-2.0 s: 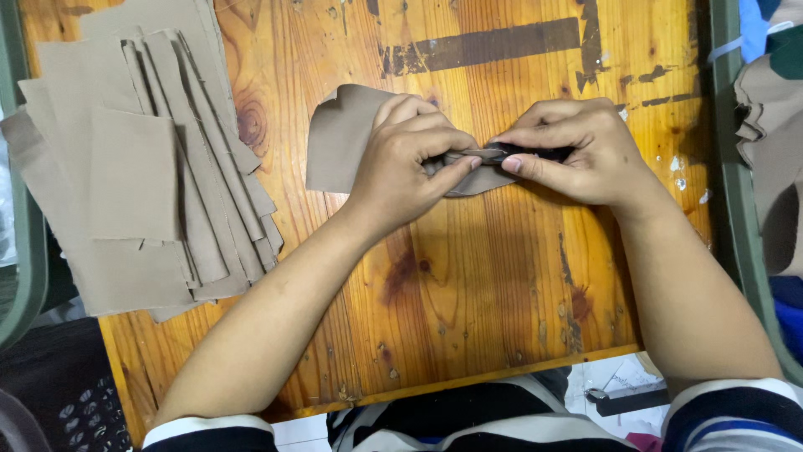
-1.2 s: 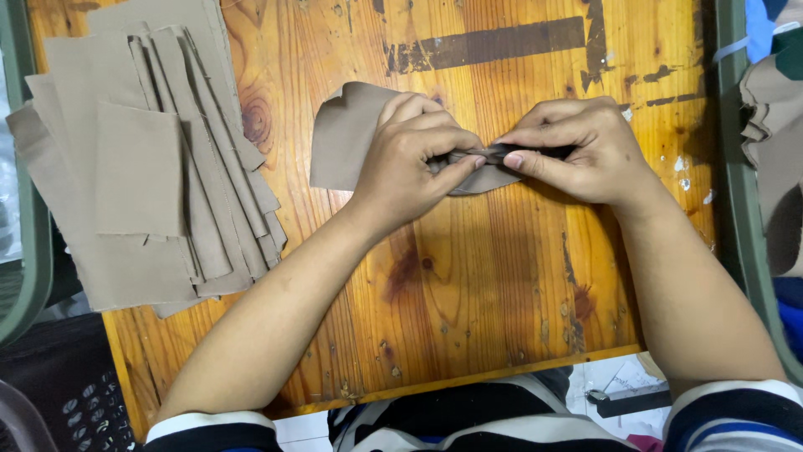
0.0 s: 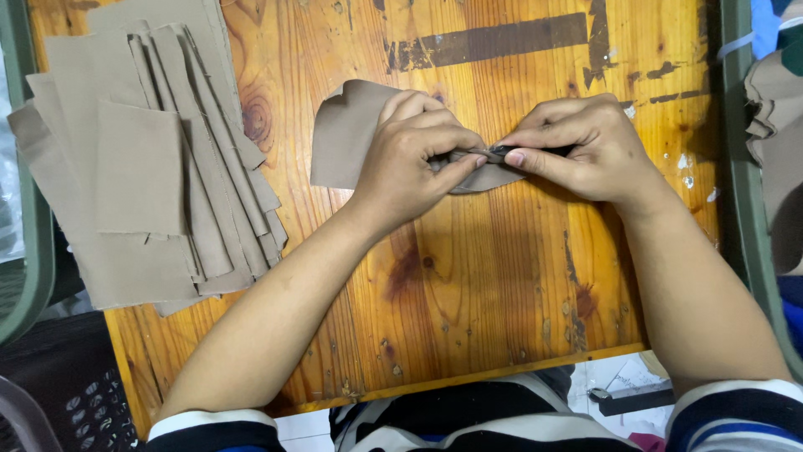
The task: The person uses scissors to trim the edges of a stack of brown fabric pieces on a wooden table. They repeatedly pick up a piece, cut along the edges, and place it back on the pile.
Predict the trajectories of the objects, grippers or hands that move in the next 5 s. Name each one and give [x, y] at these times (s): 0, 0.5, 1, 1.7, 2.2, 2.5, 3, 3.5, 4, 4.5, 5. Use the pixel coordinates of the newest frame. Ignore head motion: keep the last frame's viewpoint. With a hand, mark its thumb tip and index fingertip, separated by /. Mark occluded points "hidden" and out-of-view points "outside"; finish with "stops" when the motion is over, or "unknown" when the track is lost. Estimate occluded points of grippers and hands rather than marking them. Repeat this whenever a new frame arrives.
small black thread scissors: [527, 149] [531, 145] [518, 149] [516, 150] [527, 142] [541, 134] [547, 138] [538, 144] [547, 131] [528, 147] [528, 149]
left hand: [481, 160]/[482, 151] [481, 161]/[482, 152] [481, 160]/[479, 151] [481, 161]/[479, 151] [483, 160]/[481, 149] [479, 148]/[472, 123] [479, 149]/[478, 143] [478, 149]/[477, 145] [478, 151]/[477, 147] stops
right hand: [503, 158]/[498, 149] [506, 154]/[503, 137] [493, 154]/[489, 142] [492, 156]/[488, 143] [496, 149]/[495, 140] [506, 151]/[516, 141] [512, 143]/[505, 125] [509, 149]/[501, 139] [517, 133]/[511, 116] [498, 147]/[487, 140] [498, 146]/[490, 145]

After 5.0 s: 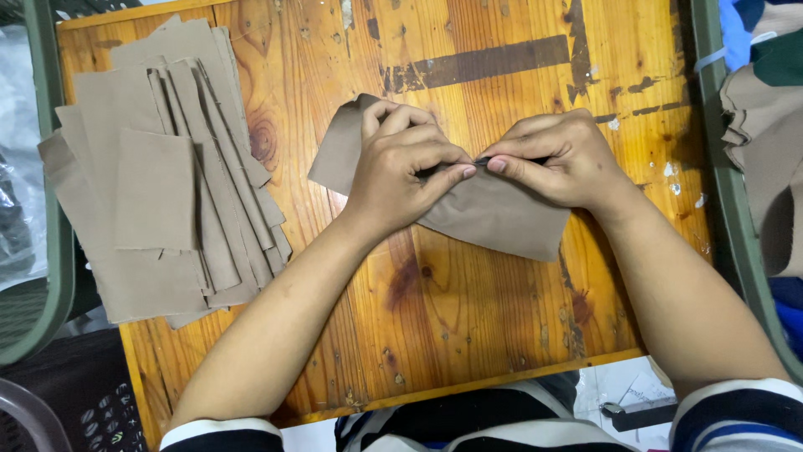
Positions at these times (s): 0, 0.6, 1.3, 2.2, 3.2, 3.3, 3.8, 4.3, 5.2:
brown fabric piece: [462, 195] [459, 196] [455, 188] [477, 179] [466, 190] [464, 190] [466, 191] [469, 192] [475, 195]
small black thread scissors: [514, 161] [511, 162] [523, 148] [553, 139] [518, 151] [518, 151] [509, 156] stops
left hand: [472, 167]/[467, 166] [469, 168]/[465, 166] [466, 159]/[451, 125] [445, 149]/[424, 133] [462, 149]/[417, 135] [460, 149]/[416, 135] [455, 151]/[414, 139] [457, 152]/[418, 141] [464, 155]/[426, 143]
right hand: [487, 159]/[479, 158] [479, 165]/[472, 156] [489, 170]/[494, 147] [517, 158]/[519, 139] [490, 156]/[488, 140] [491, 154]/[489, 138] [486, 154]/[488, 139] [489, 148]/[486, 142] [484, 157]/[481, 148]

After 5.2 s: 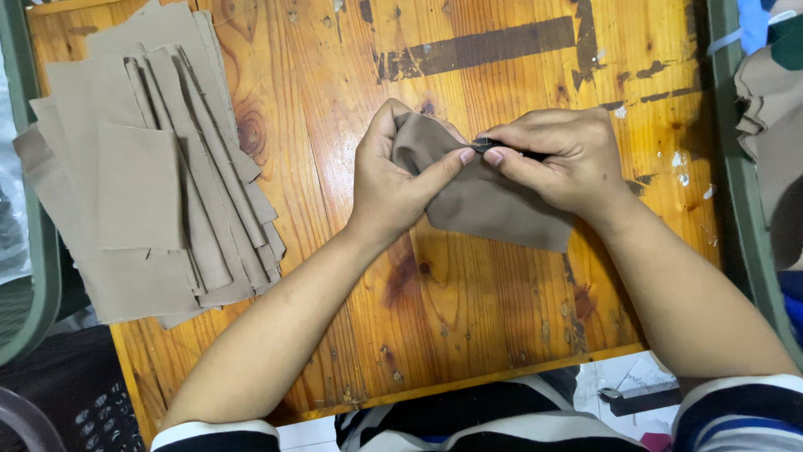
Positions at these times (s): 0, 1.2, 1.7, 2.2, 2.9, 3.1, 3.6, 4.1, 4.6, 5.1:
brown fabric piece: [474, 191] [475, 190] [479, 196] [477, 198] [487, 202] [483, 199] [488, 200] stops
small black thread scissors: [512, 149] [524, 135] [510, 145] [503, 145] [525, 147] [552, 125] [531, 140] [544, 135] [551, 137] [518, 147]
left hand: [463, 149]/[422, 136] [453, 136]/[431, 120] [457, 141]/[428, 130] [463, 144]/[435, 133] [488, 175]/[454, 154] [464, 143]/[448, 143] [474, 161]/[463, 146] [476, 162]/[463, 146] [472, 154]/[470, 152] [482, 156]/[482, 148]
right hand: [484, 150]/[481, 141] [492, 139]/[489, 120] [477, 149]/[475, 128] [477, 144]/[471, 128] [482, 149]/[485, 147] [508, 121]/[508, 118] [479, 146]/[484, 138] [494, 137]/[497, 135] [558, 106]/[528, 76] [491, 149]/[485, 139]

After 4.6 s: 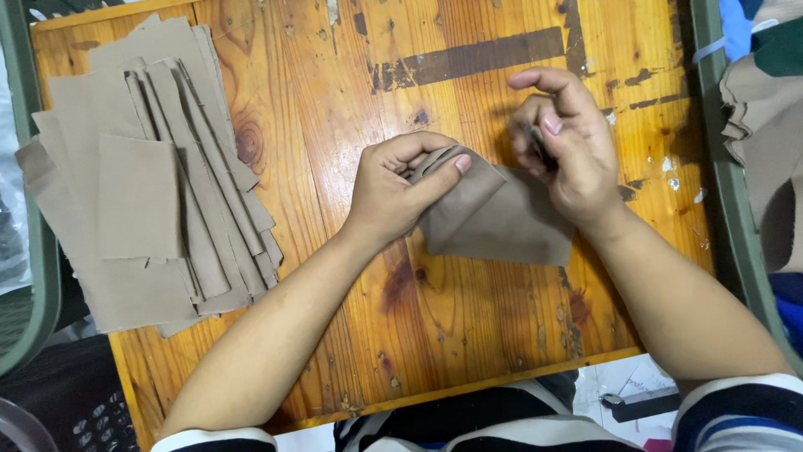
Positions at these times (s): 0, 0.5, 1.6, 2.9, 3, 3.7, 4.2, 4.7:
brown fabric piece: [482, 207] [481, 210] [476, 223] [476, 224] [476, 224] [476, 225] [475, 227] [474, 219]
small black thread scissors: [540, 144] [508, 154] [502, 166] [495, 169] [495, 169] [480, 174] [479, 179] [518, 150]
left hand: [463, 162]/[462, 160] [473, 164]/[473, 156] [467, 188]/[466, 191] [469, 189]/[467, 192] [469, 191]/[467, 193] [469, 191]/[467, 194] [469, 192]/[467, 195] [460, 179]/[459, 125]
right hand: [545, 115]/[516, 86] [482, 156]/[476, 147] [481, 172]/[484, 158] [482, 167]/[484, 167] [482, 165]/[484, 166] [478, 170]/[478, 170] [476, 177]/[478, 180] [493, 152]/[495, 143]

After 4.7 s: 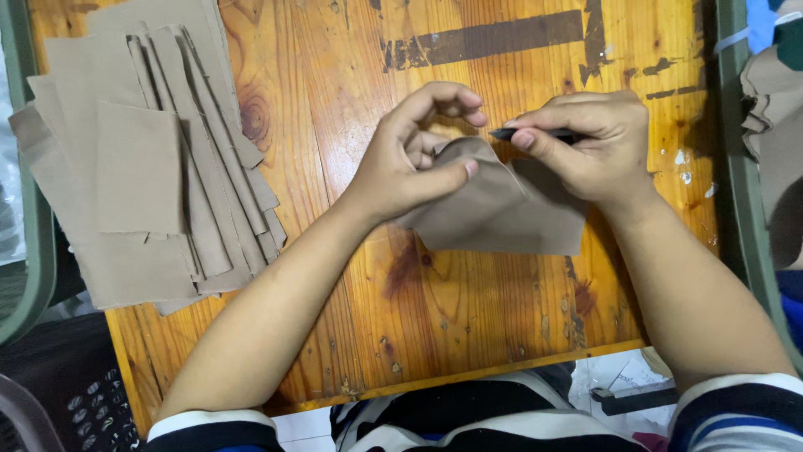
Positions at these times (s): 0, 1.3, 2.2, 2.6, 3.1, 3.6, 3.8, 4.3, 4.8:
small black thread scissors: [534, 133] hidden [531, 134] [523, 144] stops
left hand: [474, 162]/[476, 104] [470, 147]/[467, 127] [468, 144]/[471, 130] [469, 148]/[474, 134] [470, 149]/[474, 133] [471, 147]/[475, 134] [472, 148]/[476, 136] [471, 150]/[476, 137] [479, 154]/[480, 138]
right hand: [509, 135]/[511, 125] [604, 264]/[596, 255] [508, 139]/[497, 131] [499, 146]/[489, 140] [498, 143]/[484, 142] [500, 148]/[489, 143] [501, 150]/[490, 147] [499, 147]/[487, 144] [495, 152]/[483, 143]

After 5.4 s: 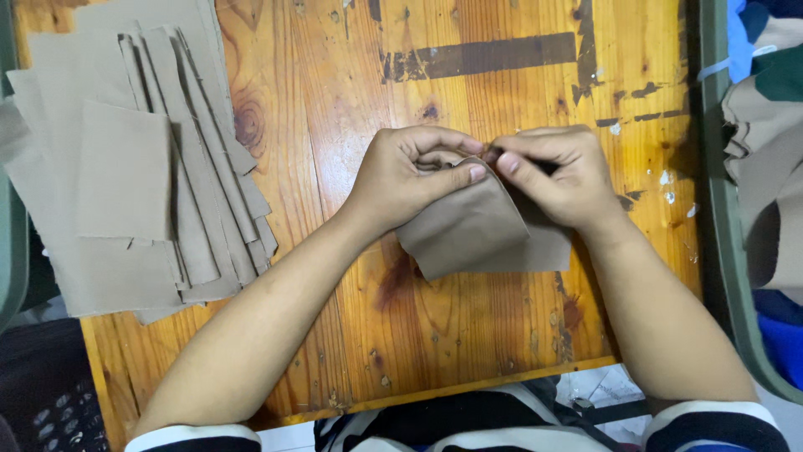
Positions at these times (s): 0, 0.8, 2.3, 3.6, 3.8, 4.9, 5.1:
small black thread scissors: [524, 158] [515, 170] [512, 155] [506, 157] [505, 157] [530, 157] [537, 157]
left hand: [478, 171]/[482, 143] [481, 183]/[484, 169] [480, 154]/[489, 157] [478, 161]/[483, 160] [479, 161]/[488, 157] [473, 151]/[483, 148] [465, 136]/[474, 128]
right hand: [496, 156]/[486, 148] [487, 168]/[475, 172] [508, 151]/[487, 146] [504, 147]/[478, 148] [499, 146]/[476, 144] [490, 169]/[488, 148] [496, 154]/[497, 157]

